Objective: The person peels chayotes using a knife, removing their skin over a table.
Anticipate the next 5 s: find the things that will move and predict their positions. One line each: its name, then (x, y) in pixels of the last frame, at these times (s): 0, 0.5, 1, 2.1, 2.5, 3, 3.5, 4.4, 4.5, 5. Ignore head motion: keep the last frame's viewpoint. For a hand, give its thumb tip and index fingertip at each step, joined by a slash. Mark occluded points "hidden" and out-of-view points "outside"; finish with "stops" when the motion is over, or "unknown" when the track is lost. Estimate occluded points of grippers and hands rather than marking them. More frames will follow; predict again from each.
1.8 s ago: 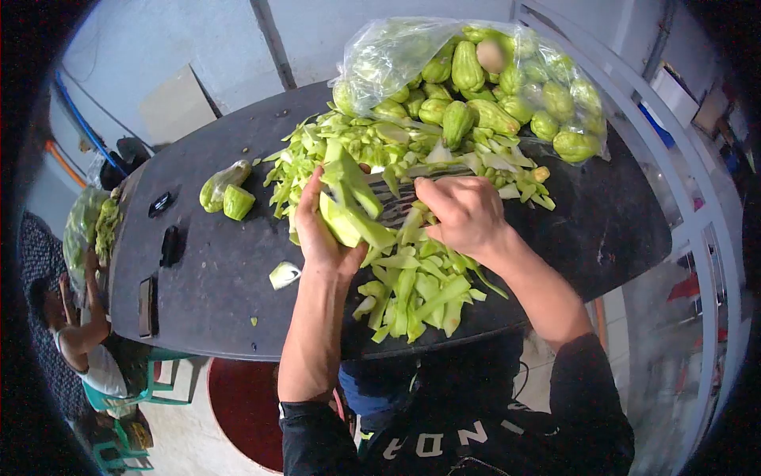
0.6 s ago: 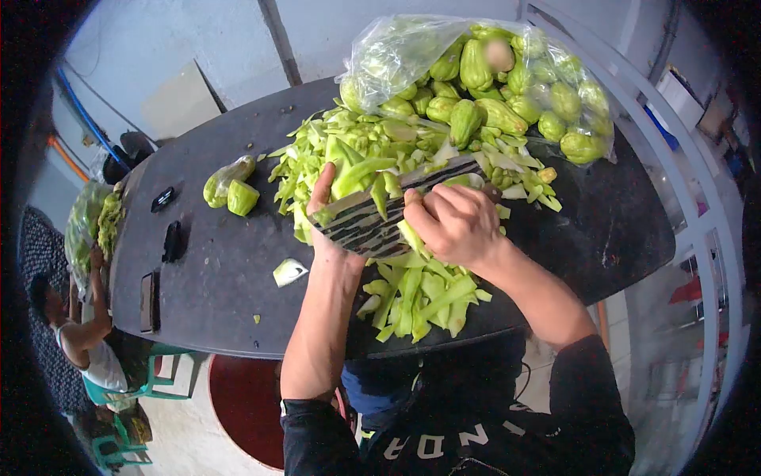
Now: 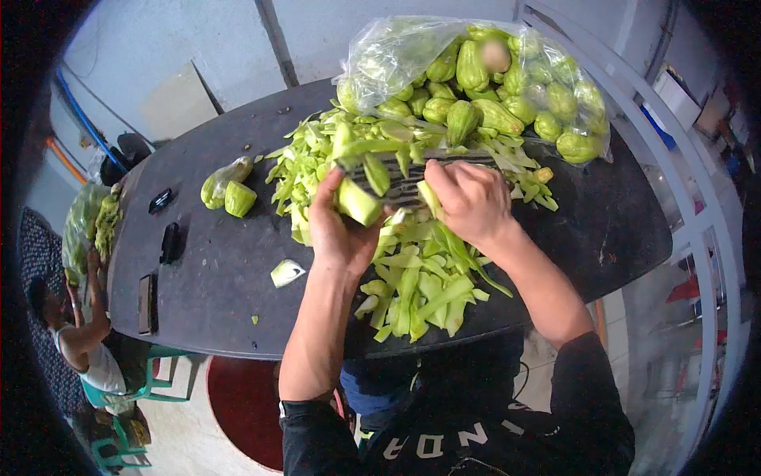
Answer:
cleaver with black striped blade: (402, 178) (402, 194) (405, 175) (427, 139) (441, 139) (426, 148) (429, 151) (434, 152) (428, 151) (441, 148)
peeled chayote: (357, 193) (360, 189) (361, 193) (356, 188) (399, 187) (352, 148) (365, 129) (372, 119) (378, 121) (400, 124)
left hand: (337, 170)/(358, 154) (337, 167)/(367, 159) (338, 167)/(367, 160) (352, 171)/(345, 160) (410, 214)/(394, 158) (324, 126)/(337, 116) (337, 107)/(350, 94) (339, 83)/(347, 81) (345, 82)/(354, 80) (365, 77)/(374, 76)
right hand: (436, 180)/(438, 173) (436, 193)/(437, 183) (443, 182)/(441, 167) (461, 167)/(468, 153) (465, 170)/(478, 149) (444, 178)/(450, 179) (446, 174)/(451, 176) (440, 176)/(453, 183) (438, 177)/(453, 184) (443, 173)/(454, 175)

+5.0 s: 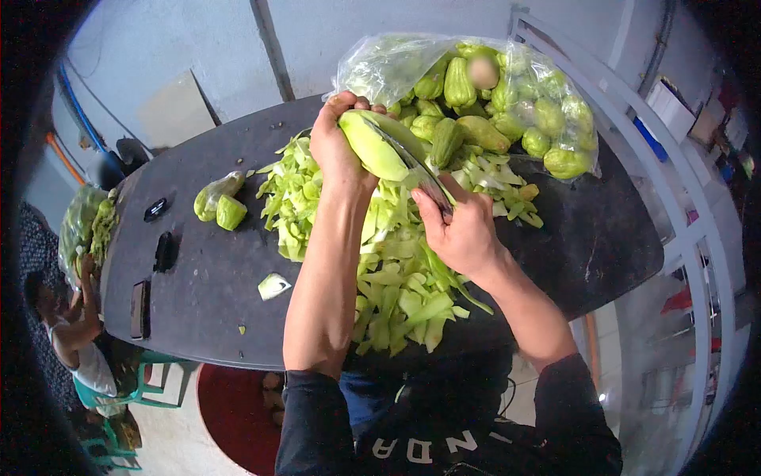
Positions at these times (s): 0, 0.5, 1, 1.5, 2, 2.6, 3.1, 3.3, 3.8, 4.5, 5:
cleaver with black striped blade: (416, 169) (427, 162) (436, 181) (423, 181) (431, 189) (434, 183) (470, 157) (484, 138) (436, 150) (429, 156) (429, 142)
peeled chayote: (378, 145) (403, 155) (426, 145) (455, 144) (393, 155) (362, 138) (327, 157) (342, 153) (354, 175) (370, 209) (389, 187)
peeled chayote half: hidden hidden hidden hidden (454, 148) (461, 141) (410, 172) (410, 172) (410, 172) (410, 172) hidden
left hand: (345, 100)/(353, 99) (352, 105)/(366, 104) (402, 124)/(408, 126) (435, 131)/(443, 135) (399, 134)/(429, 147) (356, 128)/(371, 123) (286, 150)/(317, 142) (291, 160)/(314, 155) (343, 158)/(347, 157) (387, 198)/(371, 188) (405, 204)/(398, 150)
right hand: (417, 194)/(429, 195) (418, 193)/(424, 181) (430, 186)/(434, 166) (420, 188)/(428, 171) (441, 164)/(444, 176) (452, 148)/(449, 165) (471, 139)/(474, 147) (490, 130)/(491, 145) (446, 173)/(454, 131) (456, 187)/(447, 143) (465, 183)/(452, 135)

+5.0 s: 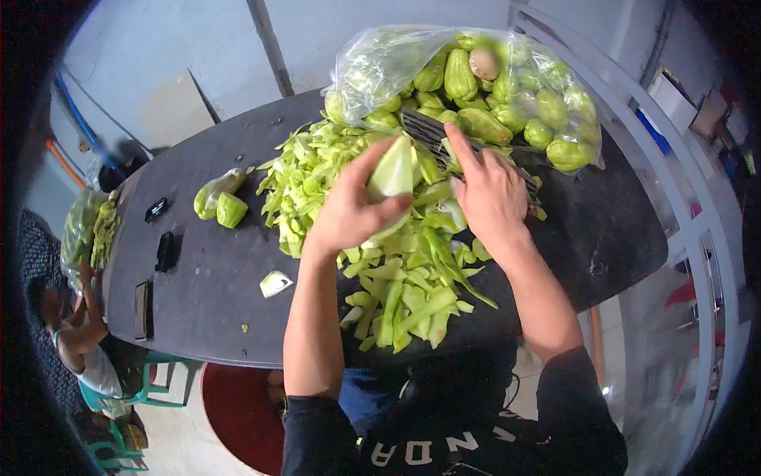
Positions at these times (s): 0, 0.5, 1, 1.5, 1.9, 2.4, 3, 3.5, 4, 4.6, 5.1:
cleaver with black striped blade: (430, 134) (428, 145) (402, 190) (407, 190) (399, 194) (408, 188) (418, 182) (426, 176) (440, 152) (311, 208) (314, 194)
peeled chayote: (390, 181) (396, 175) (332, 165) (329, 160) (345, 155) (340, 159) (349, 161) (372, 169) (348, 159) (276, 172) (301, 165)
left hand: (406, 197)/(399, 142) (390, 203)/(390, 156) (288, 149)/(324, 129) (278, 140)/(312, 111) (296, 143)/(339, 111) (292, 142)/(345, 120) (306, 138)/(359, 125) (329, 149)/(378, 134) (304, 146)/(351, 128) (237, 189)/(265, 153) (255, 180)/(288, 144)
right hand: (467, 176)/(454, 127) (463, 182)/(457, 136) (416, 188)/(430, 205) (421, 187)/(434, 205) (412, 197)/(431, 211) unknown

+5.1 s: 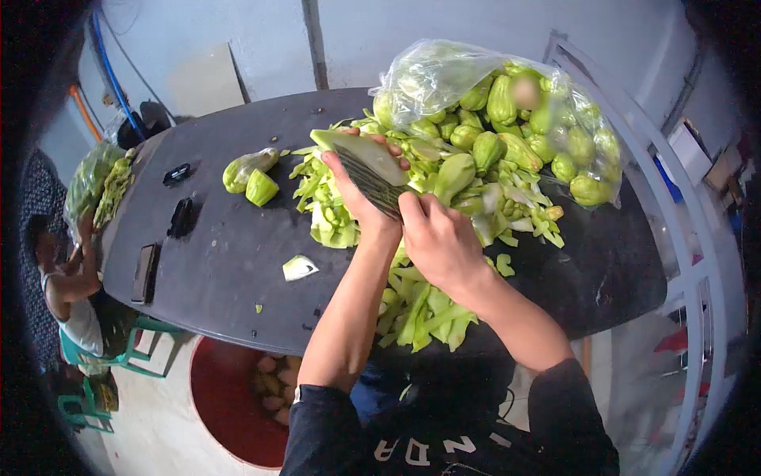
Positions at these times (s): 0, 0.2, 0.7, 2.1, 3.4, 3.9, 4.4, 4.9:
cleaver with black striped blade: (371, 184) (376, 180) (436, 149) (513, 160) (465, 178) (441, 191) (457, 201) (453, 201)
peeled chayote: (361, 155) (367, 154) (396, 150) hidden hidden hidden hidden hidden
peeled chayote half: (453, 177) (453, 177) (453, 177) (453, 177) (393, 159) (379, 161) (401, 161) (396, 161)
left hand: (313, 159)/(351, 132) (328, 154)/(362, 132) (381, 140)/(396, 134) (286, 393)/(292, 378) (376, 141)/(396, 141) (350, 150)/(379, 150) (372, 148)/(406, 145) (366, 148)/(399, 139)
right hand: (412, 221)/(414, 209) (413, 218)/(416, 206) (455, 180)/(461, 182) (527, 184)/(540, 173) (477, 186)/(481, 177) (451, 193)/(452, 196) (466, 200)/(466, 205) (464, 200)/(469, 213)

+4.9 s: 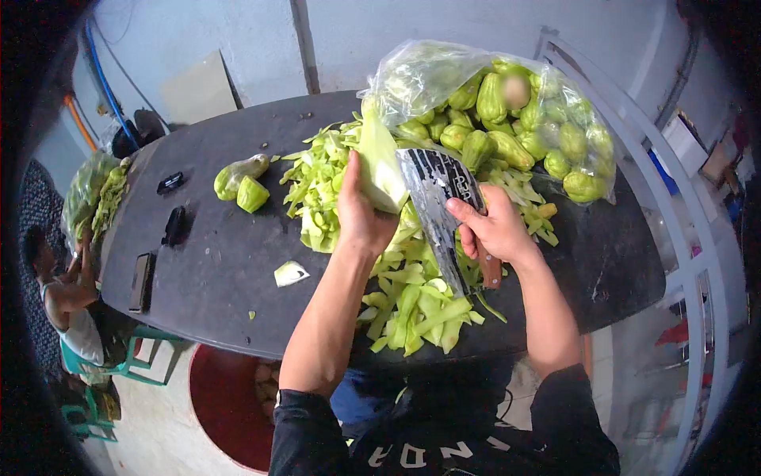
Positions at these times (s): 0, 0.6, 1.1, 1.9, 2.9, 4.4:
cleaver with black striped blade: (440, 202) (454, 188) (460, 166) (329, 218) (377, 169) (532, 143)
peeled chayote half: (380, 164) (371, 163) (363, 162) (296, 176) (343, 162) (189, 275)
right hand: (451, 201)/(456, 215) (460, 192)/(465, 203) (465, 182)/(473, 192) (372, 246)/(371, 236) (403, 194)/(407, 183) (534, 163)/(546, 170)

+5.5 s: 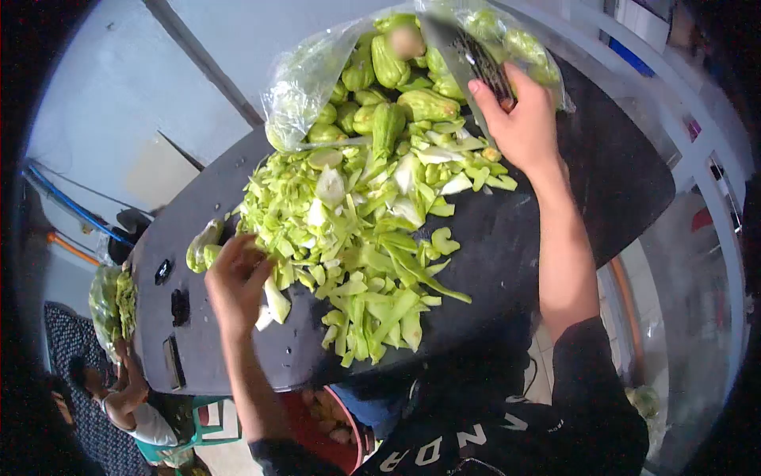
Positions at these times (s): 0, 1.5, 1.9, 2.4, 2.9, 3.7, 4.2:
cleaver with black striped blade: (470, 62) (363, 343) (348, 290) (341, 204) (297, 183) (274, 247) (290, 191)
unpeeled green chayote: (388, 129) (419, 134) (397, 111) (190, 219) (242, 235) (279, 204) (260, 228)
pile of green peels: (380, 303) (362, 285) (343, 239) (306, 195) (294, 242) stops
left hand: (267, 265)/(257, 242) (400, 143)/(433, 124) (376, 132)/(391, 96) (203, 222)/(196, 198) (254, 246)/(230, 226) (297, 229)/(273, 200) (275, 247)/(260, 215)
right hand: (475, 83)/(493, 92) (378, 323)/(373, 319) (369, 285)/(367, 271) (346, 203)/(346, 189) (331, 198)/(325, 180) (308, 236)/(303, 233) (329, 183)/(323, 188)

